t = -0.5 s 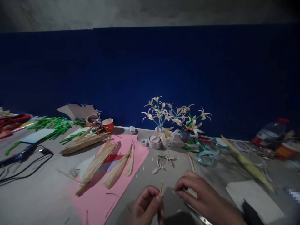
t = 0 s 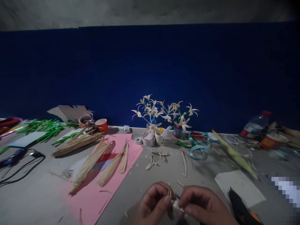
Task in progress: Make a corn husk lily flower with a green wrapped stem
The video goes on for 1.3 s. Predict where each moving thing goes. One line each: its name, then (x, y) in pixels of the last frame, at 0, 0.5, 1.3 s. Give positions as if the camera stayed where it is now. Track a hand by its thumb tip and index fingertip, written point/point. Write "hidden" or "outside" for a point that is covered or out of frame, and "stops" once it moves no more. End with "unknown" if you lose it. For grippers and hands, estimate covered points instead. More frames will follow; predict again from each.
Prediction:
thin corn husk flower stem: (170, 194) (172, 194) (177, 195)
small corn husk petal: (177, 205) (182, 202) (181, 190)
left hand: (169, 196)/(170, 203) (173, 198)/(171, 205) (177, 198)/(172, 207)
right hand: (184, 209)/(181, 208) (182, 202)/(182, 201) (185, 189)/(187, 192)

